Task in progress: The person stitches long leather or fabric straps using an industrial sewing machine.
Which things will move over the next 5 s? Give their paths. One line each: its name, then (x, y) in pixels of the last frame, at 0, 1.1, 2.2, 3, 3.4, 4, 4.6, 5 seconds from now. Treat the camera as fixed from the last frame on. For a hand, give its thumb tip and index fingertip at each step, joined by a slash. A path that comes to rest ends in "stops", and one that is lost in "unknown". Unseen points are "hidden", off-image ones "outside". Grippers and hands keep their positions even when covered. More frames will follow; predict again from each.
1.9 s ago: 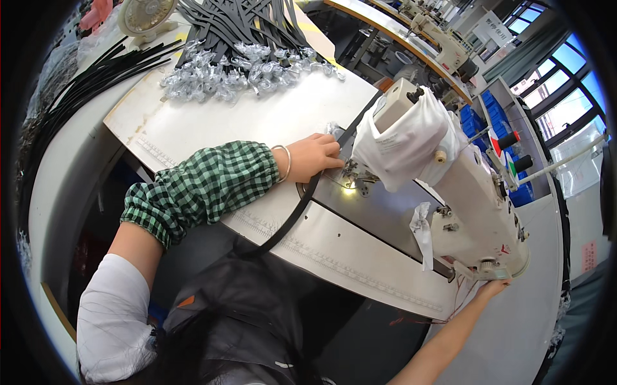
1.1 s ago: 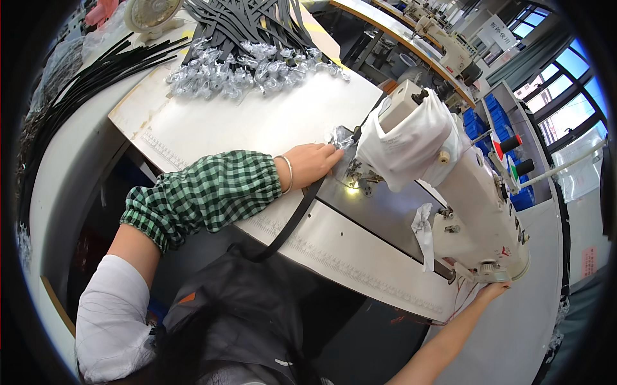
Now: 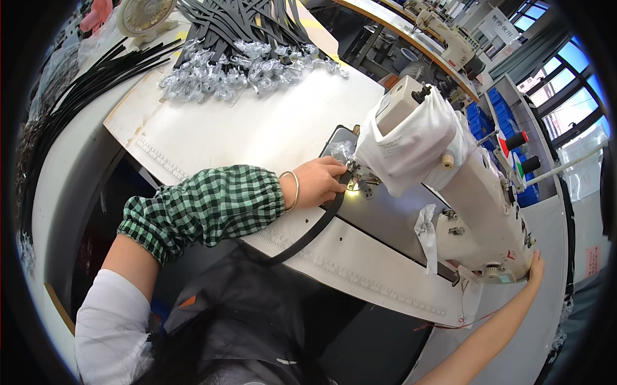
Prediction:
right hand: (537, 249)/(534, 255) (528, 271)/(521, 271) (533, 272)/(526, 271) (527, 272)/(522, 270) (536, 273)/(532, 275) (537, 270)/(532, 267) (537, 262)/(532, 261) (538, 262)/(534, 266)

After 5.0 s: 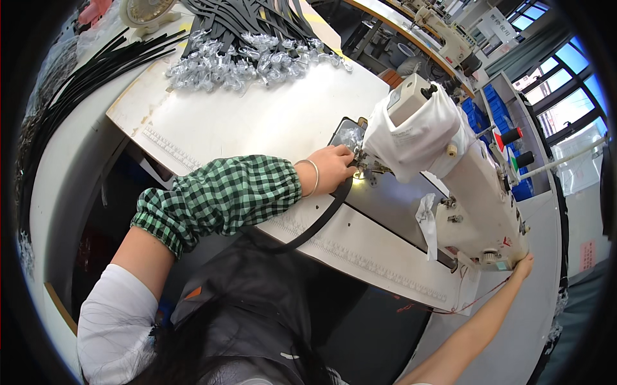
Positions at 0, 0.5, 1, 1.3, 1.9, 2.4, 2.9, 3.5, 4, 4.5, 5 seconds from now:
black strap with plastic-wrapped clasp: (323, 219) (326, 221) (322, 218) (324, 219) (327, 225) (328, 219) (334, 214) (331, 221) (333, 217) (339, 209) (333, 212)
black strap with plastic-wrapped clasp: hidden hidden hidden hidden hidden hidden (375, 91) (344, 114) (343, 114) (299, 58) (180, 12)
small dark thread snips: hidden hidden hidden hidden (347, 252) (337, 234) (367, 232) (359, 154) (338, 232) (341, 234) (343, 225)
left hand: (337, 179)/(353, 170) (338, 178)/(354, 170) (338, 177)/(353, 172) (337, 179)/(353, 172) (332, 190)/(340, 187) (354, 112)/(347, 105) (373, 110)/(366, 99) (319, 159)/(327, 141) (321, 161)/(331, 140) (285, 74)/(293, 56) unknown
right hand: (530, 250)/(526, 254) (518, 264)/(513, 260) (529, 248)/(525, 251) (513, 268)/(507, 264) (346, 232)/(346, 218) (327, 226)/(334, 205) (354, 221)/(355, 215) (346, 167)/(352, 161) (330, 222)/(330, 210) (332, 219)/(334, 213) (330, 211)/(331, 204)

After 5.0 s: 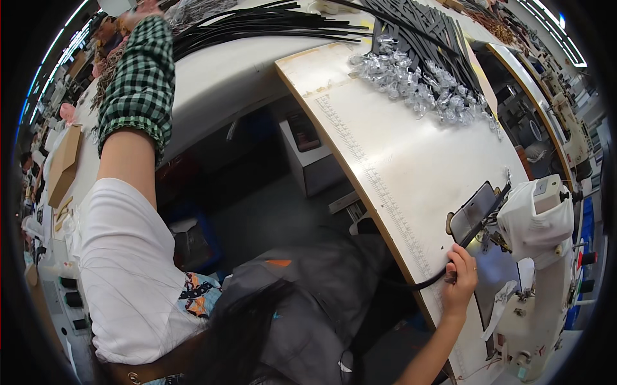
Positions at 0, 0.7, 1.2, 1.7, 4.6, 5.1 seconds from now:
black strap with plastic-wrapped clasp: (450, 262) (458, 262) (455, 258) (453, 257) (447, 263) (464, 246)
small dark thread snips: (450, 277) (452, 282) (438, 281) (436, 275) (439, 282) (437, 286)
left hand: (132, 6)/outside (302, 131)/(285, 123) (281, 176)/(278, 159) (296, 168)/(300, 160) (458, 240)/(464, 238) (459, 243)/(466, 237)
right hand: (448, 260)/(451, 255) (451, 264)/(455, 259) (439, 265)/(448, 261) (435, 265)/(447, 261) (438, 267)/(446, 263) (436, 271)/(446, 266)

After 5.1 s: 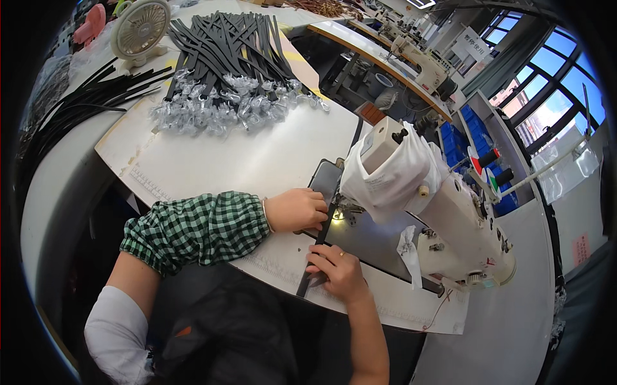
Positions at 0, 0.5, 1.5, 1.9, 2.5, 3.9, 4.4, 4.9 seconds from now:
black strap with plastic-wrapped clasp: (324, 229) (330, 212) (338, 192) (357, 136) (355, 135) (307, 147) stops
small dark thread snips: (318, 279) (314, 279) (334, 270) (354, 277) (508, 285) hidden hidden hidden
left hand: (319, 229)/(323, 220) (314, 230)/(323, 217) (319, 222)/(322, 217) (327, 193)/(332, 191) (332, 191)/(342, 189) (329, 206)/(327, 202) (329, 202)/(328, 198) (329, 201)/(327, 197)
right hand: (310, 267)/(314, 258) (309, 266)/(312, 260) (337, 258)/(335, 247) (353, 261)/(355, 251) (509, 274)/(507, 266) (503, 285)/(498, 280) (510, 279)/(505, 281) (510, 279)/(502, 280)

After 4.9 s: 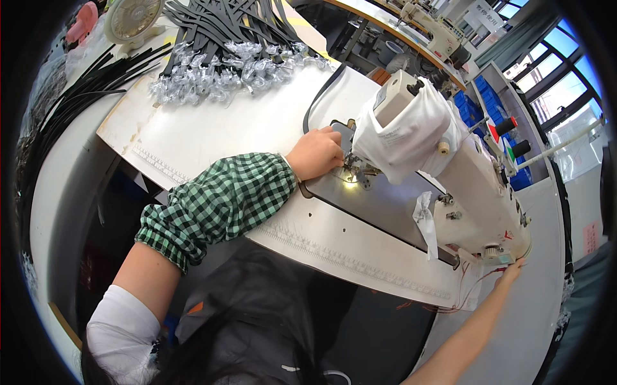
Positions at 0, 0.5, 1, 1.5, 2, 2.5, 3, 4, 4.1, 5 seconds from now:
black strap with plastic-wrapped clasp: (311, 107) (307, 107) (303, 140) (304, 142) (306, 165) (274, 240) (314, 277) (316, 263) (314, 271) (321, 242)
small dark thread snips: hidden hidden hidden (511, 275) (400, 287) (326, 281) (311, 294) (294, 293) (290, 302) (309, 294)
left hand: (340, 164)/(337, 160) (338, 162)/(335, 157) (329, 198)/(330, 195) (331, 194)/(328, 192) (322, 228)/(319, 216) (295, 296)/(294, 286) (310, 230)/(331, 205) (312, 211)/(330, 198) (319, 204)/(331, 190) (326, 201)/(338, 179)
right hand: (523, 256)/(515, 255) (526, 248)/(520, 249) (524, 253)/(519, 254) (515, 269)/(512, 265) (398, 273)/(396, 269) (313, 274)/(300, 281) (299, 286)/(301, 294) (284, 290)/(285, 286) (275, 298)/(273, 293) (296, 296)/(284, 293)

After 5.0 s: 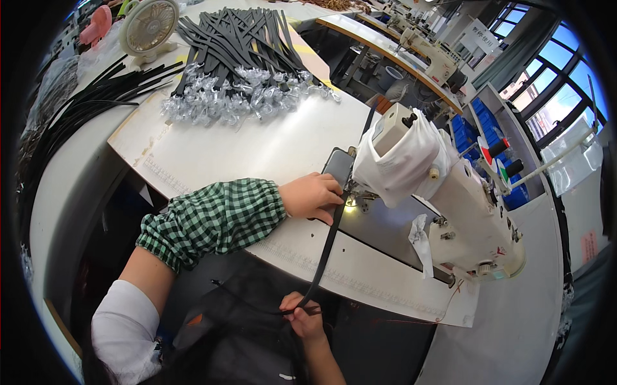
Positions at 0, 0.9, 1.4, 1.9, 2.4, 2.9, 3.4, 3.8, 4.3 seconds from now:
black strap with plastic-wrapped clasp: (323, 262) (331, 247) (330, 246) (332, 235) (337, 231) (338, 229) (341, 217) (342, 207) (345, 196)
small dark thread snips: (310, 310) (316, 312) (307, 322) (312, 311) hidden hidden hidden (327, 287) (340, 262)
left hand: (329, 224)/(340, 203) (316, 141)/(319, 146) (328, 166)/(315, 178) (329, 224)/(336, 208) (334, 221)/(337, 209) (333, 226)/(342, 206) (332, 230)/(342, 210) (328, 225)/(339, 204) (329, 220)/(337, 208)
right hand: (298, 312)/(286, 309) (303, 313)/(292, 312) (293, 327)/(285, 325) (295, 311)/(291, 308) (304, 305)/(298, 300) (304, 305)/(296, 306) (331, 296)/(330, 292) (333, 276)/(328, 260) (345, 253)/(338, 237)

